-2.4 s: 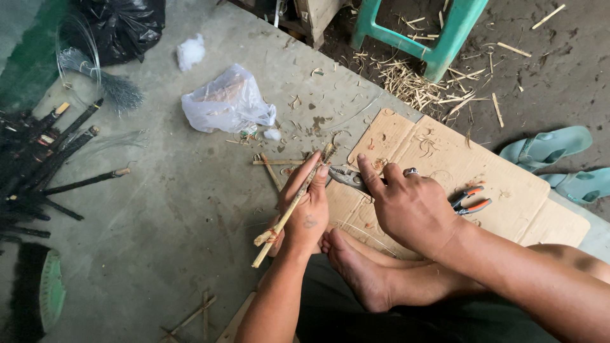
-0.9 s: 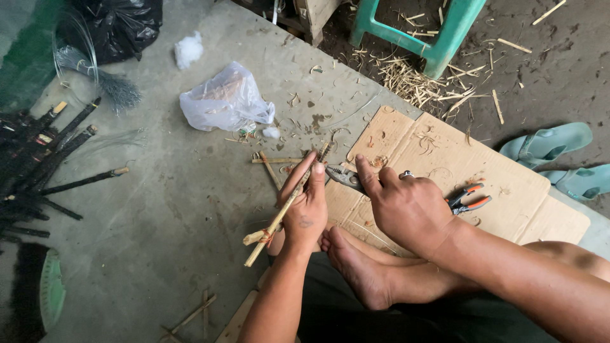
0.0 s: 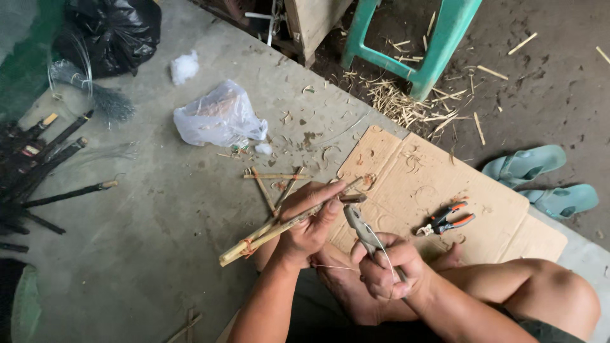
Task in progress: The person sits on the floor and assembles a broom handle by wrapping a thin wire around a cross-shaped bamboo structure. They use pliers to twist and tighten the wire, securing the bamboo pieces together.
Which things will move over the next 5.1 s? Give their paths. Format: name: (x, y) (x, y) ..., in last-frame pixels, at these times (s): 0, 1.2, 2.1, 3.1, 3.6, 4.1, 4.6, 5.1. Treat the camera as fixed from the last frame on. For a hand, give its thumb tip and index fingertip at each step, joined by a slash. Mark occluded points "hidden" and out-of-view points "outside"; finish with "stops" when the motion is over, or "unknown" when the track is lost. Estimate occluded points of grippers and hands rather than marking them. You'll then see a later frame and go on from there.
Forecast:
triangular bamboo frame: (286, 226) (300, 202) (295, 207) (310, 204) (314, 206) (314, 205) (312, 204) (315, 209)
gray metal pliers: (367, 236) (360, 191) (362, 199) (378, 200) (374, 204) (374, 203) (379, 203) (368, 203)
long thin wire: (367, 262) (327, 263) (328, 259) (350, 266) stops
left hand: (336, 199)/(338, 181) (333, 178)/(332, 164) (333, 183)/(335, 166) (343, 184)/(344, 167) (346, 186)/(348, 171) stops
right hand: (383, 256)/(358, 256) (397, 206)/(374, 167) (388, 221)/(373, 195) (398, 221)/(384, 201) (401, 233)/(401, 230) (390, 223)/(387, 221) (392, 224)/(390, 216) (411, 217)/(381, 178)

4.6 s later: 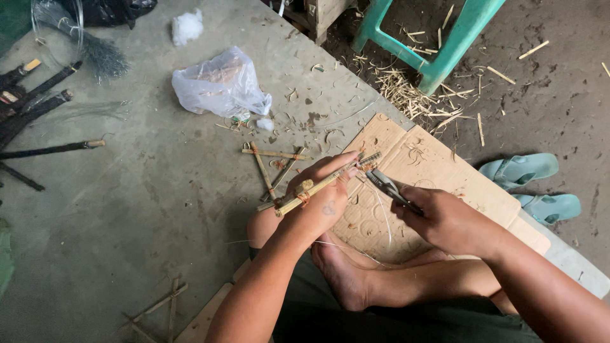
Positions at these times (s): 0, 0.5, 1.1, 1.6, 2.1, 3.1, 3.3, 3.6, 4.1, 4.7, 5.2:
triangular bamboo frame: (317, 186) (321, 191) (319, 189) (316, 196) (322, 191) (262, 68) (324, 78) (355, 38) (327, 21) (282, 83) hidden
gray metal pliers: (391, 190) (384, 188) (385, 188) (391, 193) (393, 190) (423, 231) stops
long thin wire: (353, 253) (353, 251) (353, 251) (356, 253) (340, 242) (244, 247) (293, 257) (283, 206) (354, 229) (321, 241) (272, 217)
left hand: (353, 169)/(356, 154) (353, 174)/(357, 156) (350, 176)/(355, 156) (351, 175)/(355, 156) (351, 174)/(360, 155) (199, 68)/(246, 42) (257, 65)/(301, 27) (283, 50)/outside (295, 91)/(242, 30) (268, 105)/(278, 73) (153, 70)/(143, 36)
right hand: (396, 213)/(392, 205) (417, 208)/(392, 166) (416, 211)/(395, 172) (395, 217)/(392, 198) (400, 210)/(393, 185) (385, 180)/(385, 174) (393, 147)/(386, 116) (457, 31)/(443, 23) outside (362, 253)/(349, 249) (363, 198)/(354, 185)

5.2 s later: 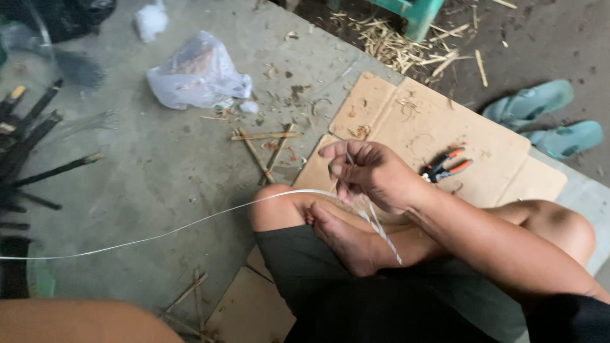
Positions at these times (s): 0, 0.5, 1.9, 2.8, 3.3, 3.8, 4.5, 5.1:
long thin wire: (238, 207) (250, 151) (222, 91) (237, 100) (250, 109) (274, 118) (291, 130) (291, 130)
right hand: (336, 168)/(326, 157) (334, 107)/(326, 94) (343, 109)/(345, 100) (334, 123)/(336, 108) (327, 125)/(317, 115) (323, 136)/(316, 124) (333, 119)/(325, 97) (336, 122)/(328, 97)

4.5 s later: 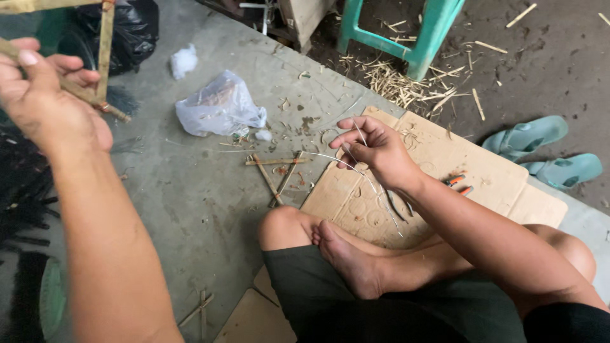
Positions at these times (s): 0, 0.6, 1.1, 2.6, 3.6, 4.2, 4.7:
triangular bamboo frame: (71, 52) (77, 63) (79, 61) (227, 28) (246, 69) (281, 121) (274, 114)
long thin wire: (310, 153) (310, 154) (305, 149) (299, 131) (373, 215) (301, 232) (289, 221)
left hand: (27, 59)/(37, 51) (30, 65)/(39, 54) (28, 45)/(39, 37) (194, 3)/(206, 9) (240, 92)/(239, 82) (266, 107)/(271, 97) (257, 97)/(275, 96)
right hand: (349, 145)/(342, 126) (352, 148)/(345, 125) (351, 148)/(342, 129) (355, 149)/(342, 121) (431, 213)/(424, 219) (391, 176)/(381, 178) (395, 169)/(393, 172)

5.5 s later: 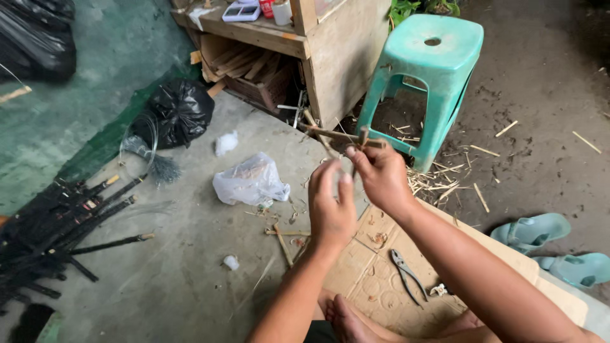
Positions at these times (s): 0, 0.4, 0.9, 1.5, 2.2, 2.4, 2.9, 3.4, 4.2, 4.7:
triangular bamboo frame: (341, 145) (333, 194) (330, 219) (333, 231) (330, 233) (331, 233) (331, 233) (338, 240) (322, 232) (318, 235)
long thin wire: (262, 276) (272, 241) (267, 268) (265, 272) (256, 269) (255, 270) (254, 263) (271, 259) (274, 259) (260, 261)
left hand: (344, 175)/(337, 161) (350, 195)/(358, 186) (360, 218)/(360, 217) (365, 231)/(361, 227) (363, 233)/(361, 227) (362, 234)/(360, 231) (362, 234)/(359, 233) (369, 253)/(363, 247) (358, 244)/(346, 246) (353, 242)/(347, 256)
right hand: (350, 157)/(353, 164) (360, 214)/(357, 213) (382, 234)/(374, 243) (378, 235)/(376, 251) (374, 244)/(369, 257) (374, 245)/(369, 259) (373, 248)/(368, 261) (381, 239)/(378, 240) (370, 248)/(367, 246) (363, 260)/(359, 255)

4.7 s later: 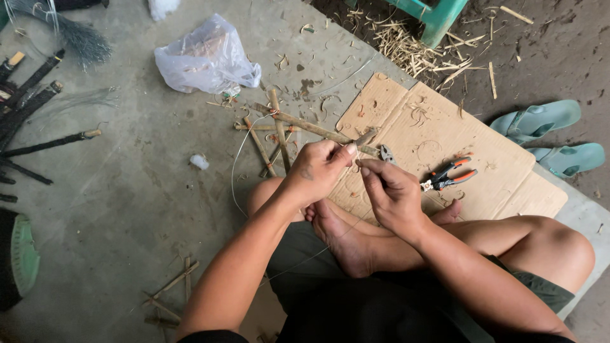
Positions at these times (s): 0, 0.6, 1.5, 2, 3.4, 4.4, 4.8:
triangular bamboo frame: (307, 138) (319, 157) (296, 146) (288, 156) (299, 166) (286, 163) (283, 164)
long thin wire: (234, 176) (230, 179) (264, 179) (259, 209) (303, 225) (268, 216) (271, 212)
left hand: (354, 148)/(344, 163) (353, 181)/(342, 197) (342, 157)/(335, 156) (340, 148)/(336, 149) (334, 149)/(325, 124) (328, 140)/(335, 139) (328, 136)/(337, 139)
right hand: (365, 170)/(360, 163) (370, 178)/(359, 176) (360, 163)/(358, 159) (356, 169)/(352, 162) (345, 147)/(349, 147) (350, 150)/(348, 145) (351, 150)/(351, 143)

